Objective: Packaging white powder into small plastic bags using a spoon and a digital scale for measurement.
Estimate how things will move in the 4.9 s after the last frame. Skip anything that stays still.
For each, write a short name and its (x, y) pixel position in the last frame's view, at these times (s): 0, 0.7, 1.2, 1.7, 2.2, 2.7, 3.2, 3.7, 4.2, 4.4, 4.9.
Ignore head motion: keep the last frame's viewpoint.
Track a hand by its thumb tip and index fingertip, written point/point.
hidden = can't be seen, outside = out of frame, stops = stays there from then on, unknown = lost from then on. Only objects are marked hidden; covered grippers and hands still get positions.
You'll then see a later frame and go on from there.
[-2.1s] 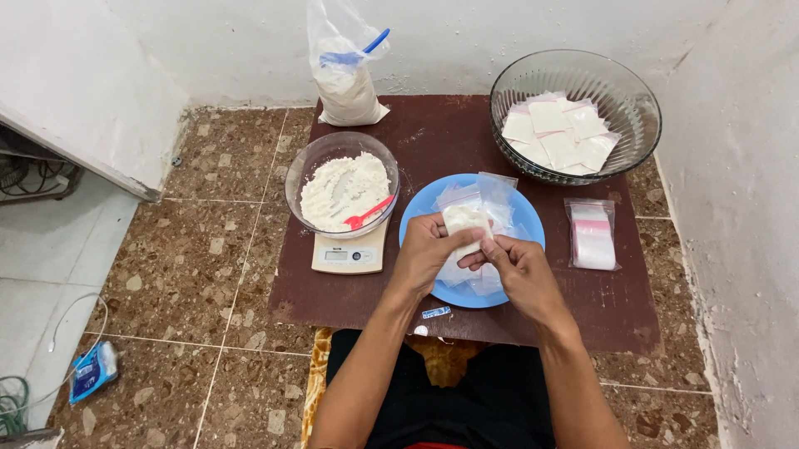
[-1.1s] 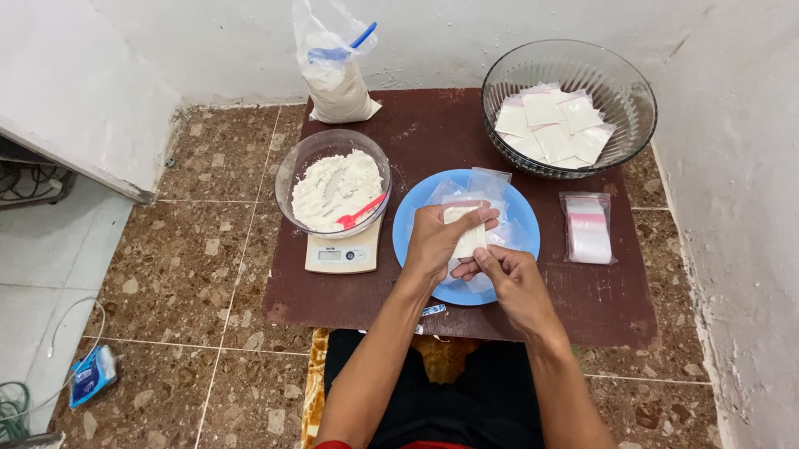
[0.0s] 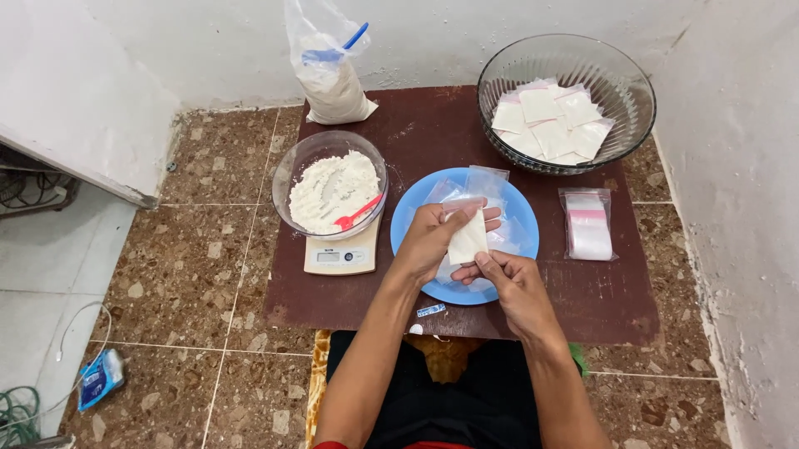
small zip bag of white powder: (466, 233) (461, 237) (461, 230) (463, 234) (463, 235) (461, 239) (466, 247) (467, 252) stops
left hand: (479, 209)/(490, 202) (473, 219)/(480, 211) (476, 254)/(476, 231) (466, 234)/(469, 215) (457, 222)/(458, 210) (458, 221)/(461, 209) (460, 232)/(461, 222) (465, 237)/(466, 230) (459, 241)/(460, 238) stops
right hand: (474, 253)/(456, 264) (472, 255)/(456, 266) (473, 251)/(456, 260) (472, 255)/(455, 264) (470, 257)/(453, 268) (469, 259)/(453, 270) (464, 244)/(471, 230) (461, 236)/(468, 218) (465, 235)/(467, 226) (464, 237)/(467, 231) (466, 239)/(466, 240)

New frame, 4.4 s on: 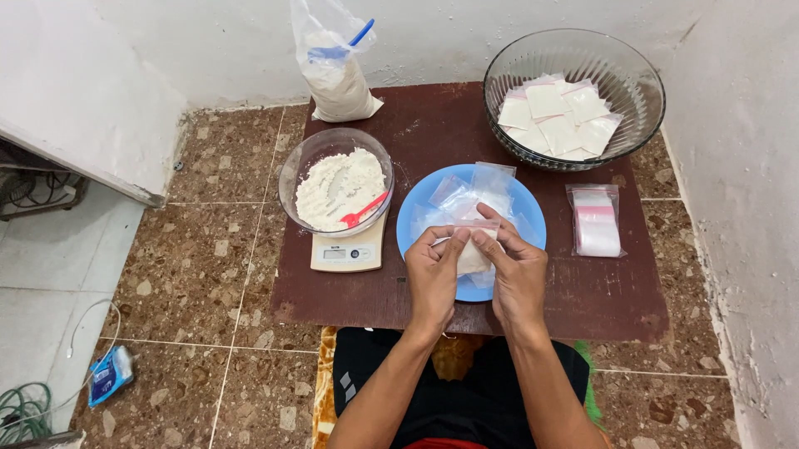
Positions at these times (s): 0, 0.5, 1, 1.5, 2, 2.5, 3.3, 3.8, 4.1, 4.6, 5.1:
small zip bag of white powder: (473, 249) (475, 253) (479, 255) (478, 254) (473, 253) (457, 239) (444, 245) stops
left hand: (466, 236)/(466, 233) (466, 237)/(467, 237) (468, 235)/(468, 237) (461, 238)/(462, 241) (451, 239)/(453, 241) (436, 227)/(443, 226) (399, 219)/(453, 206) (451, 231)/(453, 212) (448, 231)/(451, 213) (438, 228)/(450, 210) (412, 221)/(450, 206)
right hand: (472, 233)/(474, 227) (473, 235)/(474, 236) (489, 233)/(489, 237) (490, 240)/(486, 233) (489, 240)/(480, 226) (485, 252)/(478, 249) (474, 255)/(468, 255) (468, 257)/(463, 257) (466, 260)/(461, 262) stops

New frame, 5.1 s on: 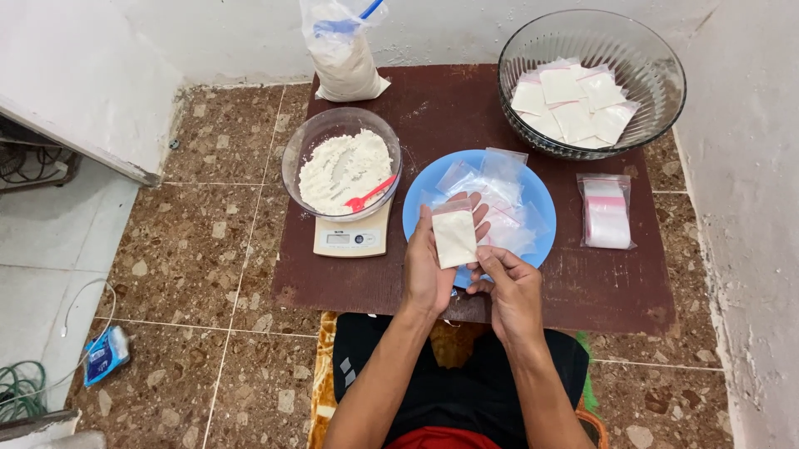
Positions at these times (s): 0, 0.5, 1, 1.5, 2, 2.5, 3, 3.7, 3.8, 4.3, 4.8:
small zip bag of white powder: (454, 236) (450, 235) (448, 237) (436, 235) (452, 252) (516, 196) (618, 78) (601, 114) stops
left hand: (425, 207)/(464, 193) (426, 209)/(457, 192) (429, 212)/(456, 196) (412, 209)/(440, 196) (409, 215)/(439, 198) (406, 215)/(426, 195) (408, 207)/(417, 187) (431, 213)/(433, 191) (442, 221)/(444, 201) (455, 234)/(457, 244) (454, 236)/(454, 223)
right hand: (480, 251)/(472, 253) (482, 252)/(465, 254) (481, 245)/(458, 245) (492, 239)/(453, 242) (503, 239)/(451, 239) (516, 188)/(511, 175) (602, 79)/(608, 75) (611, 84)/(620, 72) (578, 113)/(584, 91) (503, 227)/(509, 206) (508, 221)/(505, 201)

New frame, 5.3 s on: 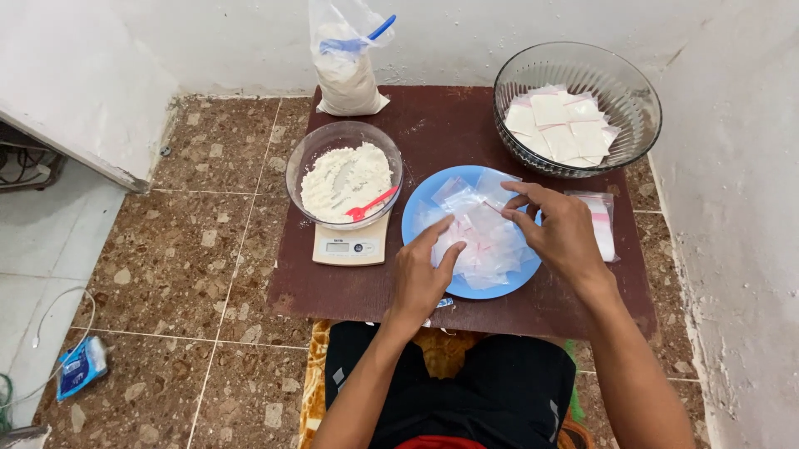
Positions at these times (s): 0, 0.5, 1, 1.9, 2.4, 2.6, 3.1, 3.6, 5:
small clear zip bag: (486, 221) (478, 241) (470, 243) (458, 251) (462, 248) (461, 240) (449, 235) (412, 226) (250, 187)
red plastic spoon: (371, 205) (371, 205) (371, 205) (371, 205) (371, 205) (371, 205) (371, 205) (371, 205) (339, 176)
left hand: (463, 241)/(453, 216) (475, 237)/(472, 232) (459, 230)/(457, 232) (452, 233)/(451, 238) (457, 238)/(451, 236) (473, 249)/(455, 203) (457, 240)/(443, 210) (420, 223)/(410, 202) (268, 198)/(236, 174)
right hand: (509, 213)/(506, 184) (493, 227)/(485, 198) (486, 229)/(477, 227) (464, 239)/(462, 237) (469, 223)/(477, 229) (470, 228)/(474, 229) (457, 231)/(461, 222) (416, 226)/(411, 214) (363, 178)/(365, 173)

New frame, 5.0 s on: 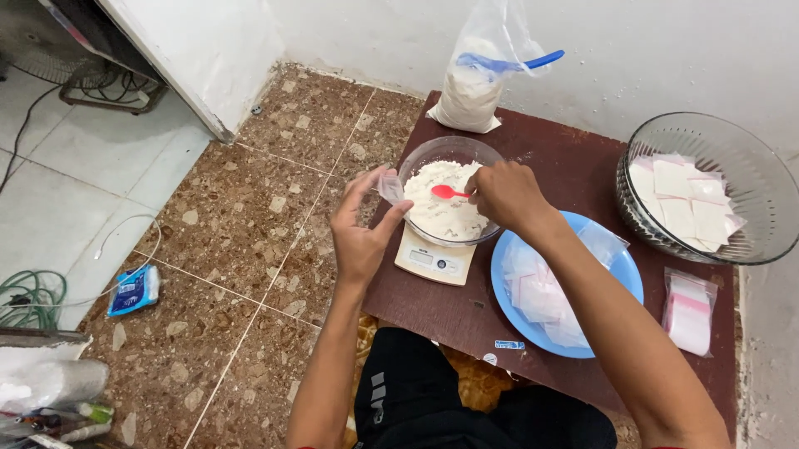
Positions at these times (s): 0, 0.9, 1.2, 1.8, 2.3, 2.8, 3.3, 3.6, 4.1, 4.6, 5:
small clear zip bag: (391, 188) (406, 202) (420, 206) (397, 207) (379, 215) (391, 213) (405, 218) (396, 217) stops
red plastic spoon: (452, 192) (469, 188) (470, 196) (444, 186) (437, 189) (455, 185) (429, 206) (430, 204) (463, 224) stops
left hand: (406, 203)/(381, 172) (430, 212)/(410, 182) (439, 214)/(421, 183) (419, 214)/(400, 186) (398, 217)/(375, 190) (415, 218)/(391, 188) (433, 224)/(409, 192) (419, 223)/(396, 194) (418, 228)/(394, 197) (423, 230)/(400, 200) (421, 230)/(399, 201)
right hand: (478, 201)/(480, 196) (489, 195)/(485, 183) (492, 199)/(486, 188) (475, 186)/(474, 188) (456, 191)/(452, 188) (479, 193)/(474, 185) (449, 207)/(444, 201) (460, 195)/(457, 206) (488, 221)/(485, 216) (491, 220)/(487, 213) (488, 218)/(487, 210)

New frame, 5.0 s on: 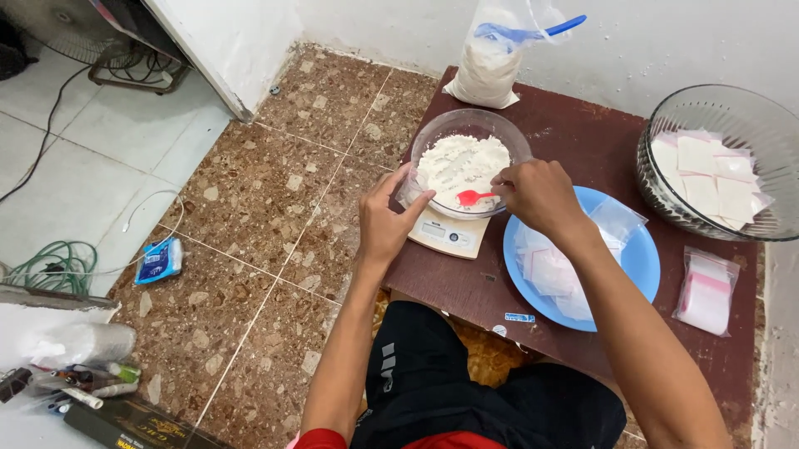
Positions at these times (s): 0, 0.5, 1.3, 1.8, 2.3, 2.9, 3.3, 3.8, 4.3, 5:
small clear zip bag: (409, 188) (435, 191) (514, 212) (576, 263) (618, 280) (631, 298) (634, 311) (639, 321) (629, 327) (600, 343)
left hand: (433, 196)/(412, 168) (462, 202)/(440, 165) (541, 224)/(515, 184) (568, 242)/(572, 228) (602, 266)/(605, 264) (623, 285)/(628, 283) (630, 300)/(630, 295) (635, 312)/(632, 306) (628, 318)/(627, 315) (583, 329)/(607, 323)
right hand: (500, 188)/(500, 180) (500, 178)/(508, 184) (543, 218)/(538, 213) (614, 250)/(611, 250) (672, 298)/(692, 253) (649, 299)/(652, 284) (650, 308)/(652, 299) (655, 317)/(658, 317) (653, 321)/(651, 320) (644, 329)/(636, 323)

